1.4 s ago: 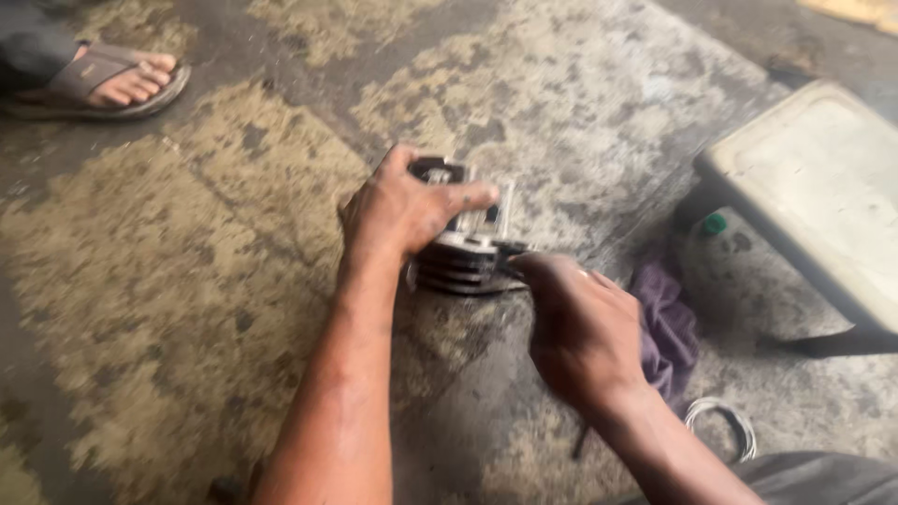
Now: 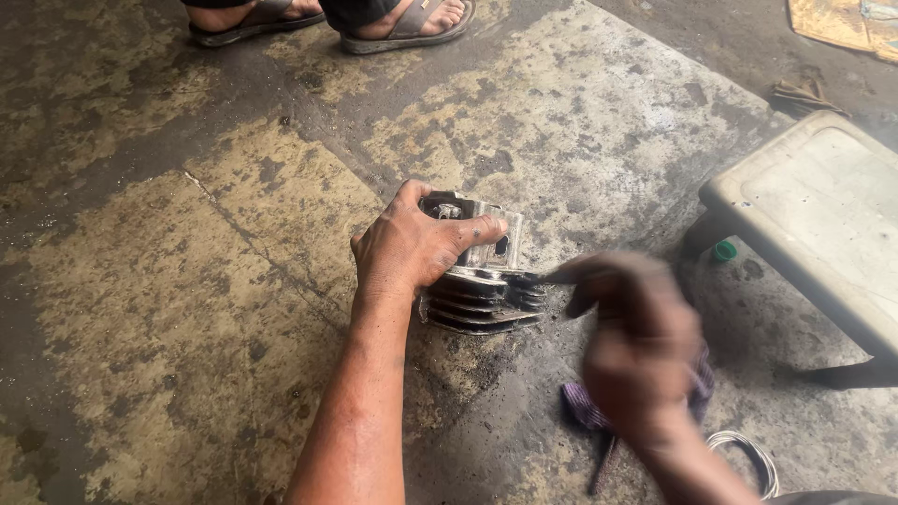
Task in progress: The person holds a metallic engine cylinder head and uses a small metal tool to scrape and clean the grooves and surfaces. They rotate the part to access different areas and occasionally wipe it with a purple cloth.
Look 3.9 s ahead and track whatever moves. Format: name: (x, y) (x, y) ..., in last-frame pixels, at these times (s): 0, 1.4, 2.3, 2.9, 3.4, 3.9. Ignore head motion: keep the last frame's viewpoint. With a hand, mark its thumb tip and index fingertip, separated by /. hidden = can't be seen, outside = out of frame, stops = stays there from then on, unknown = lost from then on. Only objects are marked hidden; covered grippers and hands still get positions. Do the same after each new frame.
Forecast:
small flat metal scraper: (544, 279) (535, 266) (546, 257) (545, 271) (556, 259) (520, 287)
right hand: (609, 289)/(580, 274) (584, 278)/(565, 273) (584, 293)/(561, 275) (563, 295)/(555, 287) (570, 271)/(544, 275) (546, 297)/(540, 284)

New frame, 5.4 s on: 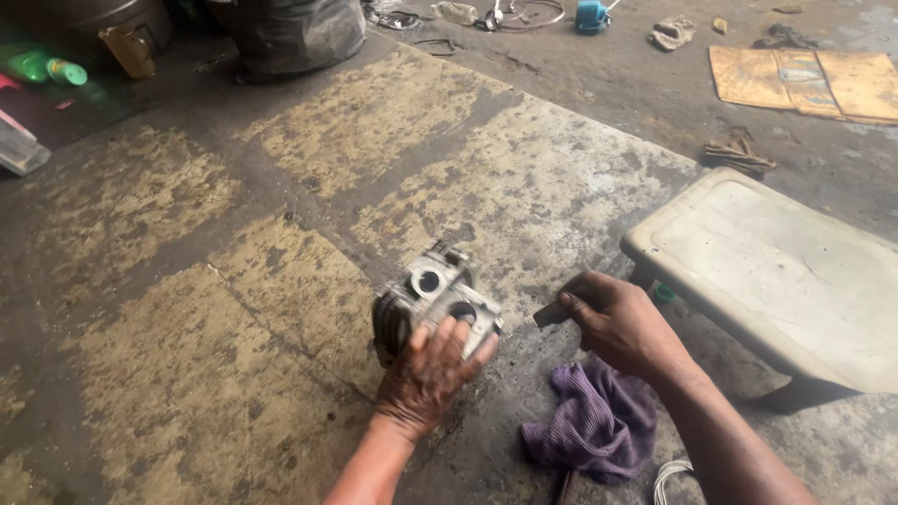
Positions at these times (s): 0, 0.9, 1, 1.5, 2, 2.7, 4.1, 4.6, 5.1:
finned metal cylinder head: (435, 306) (429, 332) (428, 334) (423, 378) (426, 379) (425, 385) (429, 382) (427, 378) (423, 389)
small flat metal scraper: (553, 313) (519, 345) (528, 372) (539, 386) (513, 380) (521, 390) (493, 396) (482, 376) (455, 409)
left hand: (453, 357)/(487, 334) (439, 317)/(363, 273) (443, 320)/(369, 266) (436, 328)/(356, 289) (444, 322)/(399, 302) (440, 328)/(399, 311) stops
right hand: (559, 295)/(556, 304) (539, 345)/(533, 337) (533, 371)/(531, 364) (529, 389)/(543, 388) (526, 355)/(519, 357) (547, 398)/(540, 392) (495, 425)/(478, 402) (510, 419)/(500, 397) (503, 431)/(485, 407)

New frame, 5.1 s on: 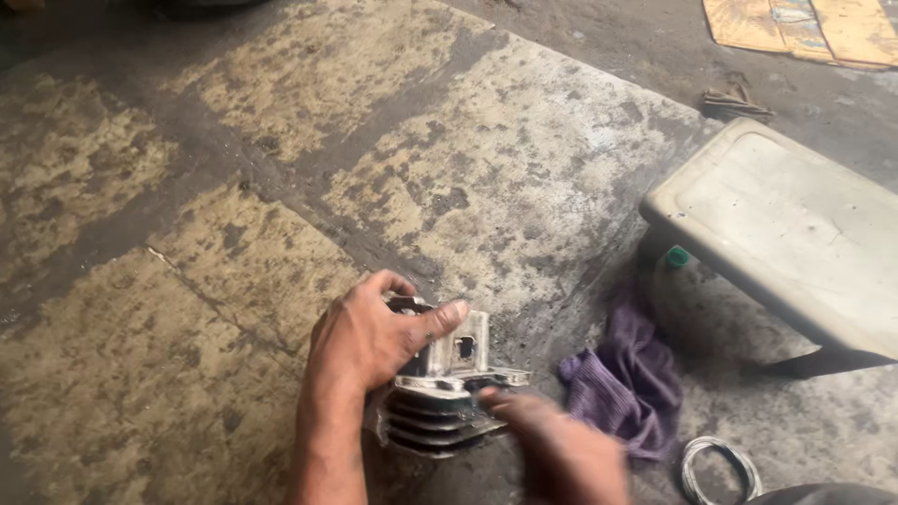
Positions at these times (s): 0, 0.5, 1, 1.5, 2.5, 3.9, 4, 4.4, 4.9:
finned metal cylinder head: (443, 380) (449, 366) (445, 369) (448, 367) (451, 366) (452, 359) (450, 359) (452, 359) (448, 367)
small flat metal scraper: (480, 400) (482, 401) (525, 387) (531, 398) (603, 409) (537, 358) (503, 379) (541, 360) (501, 381)
left hand: (467, 310)/(408, 287) (471, 305)/(411, 281) (469, 302)/(410, 281) (470, 303)/(413, 284) (471, 303)/(414, 280) (476, 299)/(421, 273) stops
right hand: (536, 422)/(514, 397) (515, 429)/(510, 401) (520, 396)/(542, 347) (553, 422)/(558, 397) (598, 371)/(560, 356) (549, 399)/(524, 358) (542, 410)/(514, 364) (551, 395)/(516, 363) (551, 403)/(513, 372)

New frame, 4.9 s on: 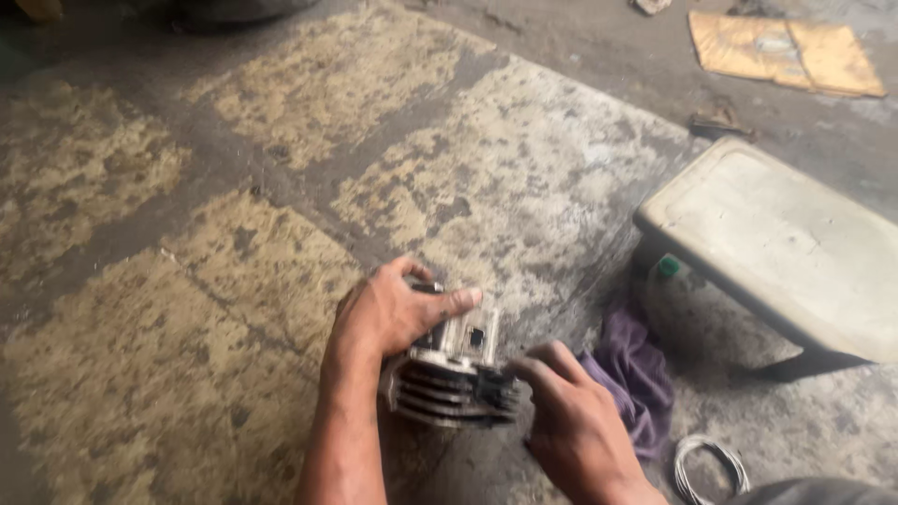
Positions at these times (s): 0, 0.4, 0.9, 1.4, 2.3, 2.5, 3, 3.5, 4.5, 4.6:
finned metal cylinder head: (452, 361) (451, 354) (453, 357) (453, 349) (459, 331) (484, 321) (442, 312) (461, 322) (489, 313) (494, 320)
small flat metal scraper: (502, 373) (539, 349) (510, 370) (501, 366) (541, 341) (557, 335) (544, 355) (540, 321) (528, 303) (530, 329)
left hand: (481, 300)/(427, 278) (477, 295)/(425, 272) (480, 296)/(426, 274) (480, 296)/(424, 270) (457, 265)/(435, 279) (496, 269)/(472, 275) (393, 244)/(406, 258) (441, 245)/(441, 259) (484, 230)/(481, 241) (500, 234)/(492, 245)
right hand: (549, 393)/(514, 364) (557, 378)/(524, 356) (543, 405)/(515, 358) (550, 386)/(523, 355) (549, 359)/(552, 348) (562, 357)/(560, 341) (561, 341)/(538, 336) (560, 322)/(543, 313) (541, 306)/(540, 324) (551, 327)/(547, 345)

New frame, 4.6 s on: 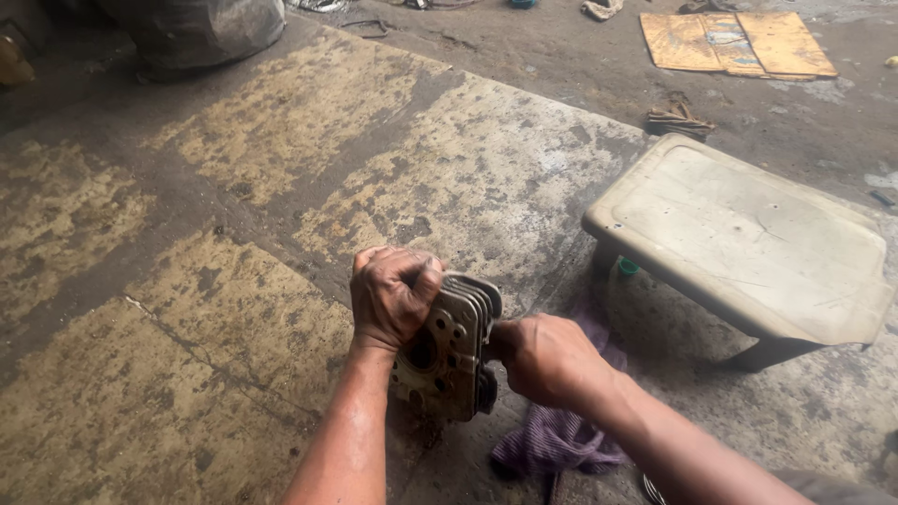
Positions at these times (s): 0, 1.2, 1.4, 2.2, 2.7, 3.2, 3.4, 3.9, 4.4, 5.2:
finned metal cylinder head: (446, 345) (427, 333) (425, 336) (430, 333) (425, 333) (430, 334) (428, 337) (435, 343) (440, 321) (447, 308)
small flat metal scraper: (491, 349) (470, 337) (468, 352) (471, 339) (467, 343) (478, 372) (479, 342) (480, 332) (472, 335) (478, 278)
left hand: (439, 262)/(442, 270) (403, 243)/(411, 255) (404, 245)/(411, 256) (409, 243)/(415, 258) (406, 242)/(414, 257) (413, 248)/(418, 259) (413, 246)/(419, 255) (426, 255)/(421, 261) (456, 262)/(435, 250) (460, 250)/(443, 244)
right hand: (510, 345)/(509, 364) (479, 346)/(474, 348) (476, 343)/(476, 357) (487, 336)/(486, 352) (493, 341)/(491, 355) (486, 359)/(495, 376) (495, 337)/(483, 340) (513, 337)/(480, 338) (493, 334)/(481, 328) (497, 298)/(480, 284)

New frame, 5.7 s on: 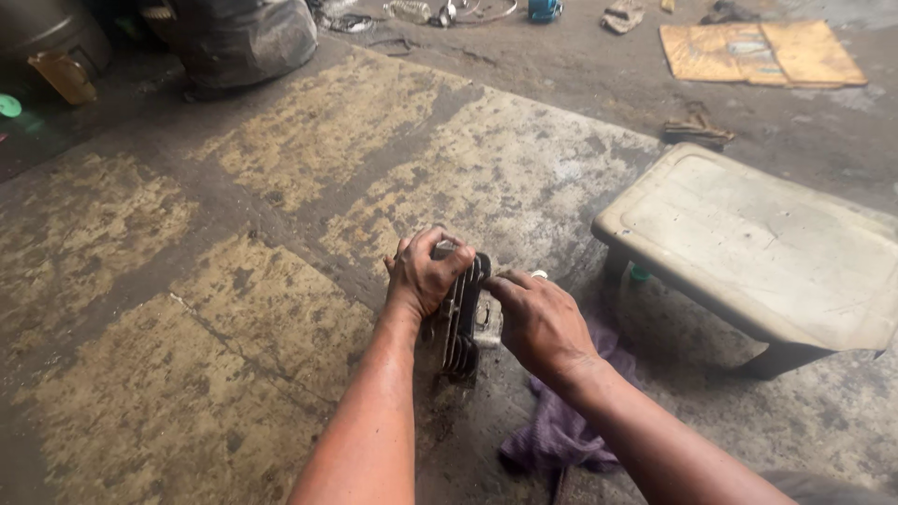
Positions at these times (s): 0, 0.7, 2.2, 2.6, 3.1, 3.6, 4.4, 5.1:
finned metal cylinder head: (457, 311) (461, 320) (456, 317) (455, 316) (455, 317) (457, 325) (458, 342) (461, 345)
small flat metal scraper: (483, 283) (480, 337) (482, 315) (479, 326) (476, 332) (477, 329) (499, 381) (481, 388)
left hand: (472, 254)/(460, 250) (471, 263)/(458, 259) (472, 252)/(458, 254) (472, 251)/(459, 254) (471, 257)/(458, 254) (471, 268)/(457, 260) (484, 305)/(463, 282) (505, 339)/(483, 303)
right hand: (517, 299)/(490, 288) (509, 342)/(485, 338) (504, 320)/(484, 318) (503, 325)/(490, 335) (494, 332)/(480, 339) (494, 320)/(477, 329) (515, 377)/(512, 361) (506, 398)/(492, 395)

